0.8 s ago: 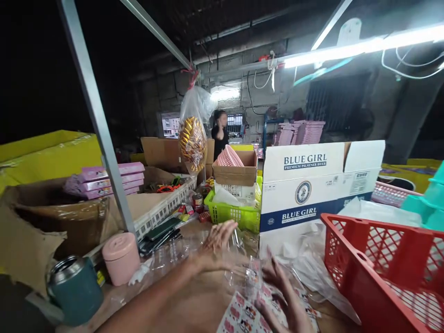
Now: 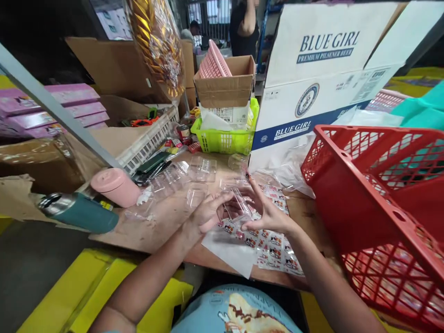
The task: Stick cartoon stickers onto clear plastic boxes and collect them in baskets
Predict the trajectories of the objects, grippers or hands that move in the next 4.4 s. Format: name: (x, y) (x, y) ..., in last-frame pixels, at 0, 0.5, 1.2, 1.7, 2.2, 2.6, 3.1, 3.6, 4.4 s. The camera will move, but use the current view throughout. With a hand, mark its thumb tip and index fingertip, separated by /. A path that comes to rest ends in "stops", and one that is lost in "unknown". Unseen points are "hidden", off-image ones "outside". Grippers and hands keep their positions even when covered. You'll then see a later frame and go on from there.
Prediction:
clear plastic box: (237, 205) (252, 208) (254, 206) (254, 207) (248, 204) (266, 212) (338, 282) outside outside
clear plastic box with sticker: (229, 186) (229, 186) (229, 186) (229, 186) (229, 186) (232, 182) (236, 176) hidden hidden
cartoon sticker: (248, 176) (269, 212) (263, 210) (261, 209) (257, 205) hidden hidden hidden hidden
left hand: (231, 194)/(241, 200) (258, 214)/(256, 205) (261, 213)/(263, 207) (253, 204)/(259, 208) (251, 205)/(256, 205) (257, 210)/(251, 191) (232, 175)/(228, 175) outside (250, 189)/(248, 187)
right hand: (245, 228)/(251, 176) (300, 234)/(271, 217) (285, 227)/(263, 213) (278, 227)/(261, 210) (258, 234)/(268, 208) (273, 226)/(290, 200) outside outside (258, 175)/(255, 168)

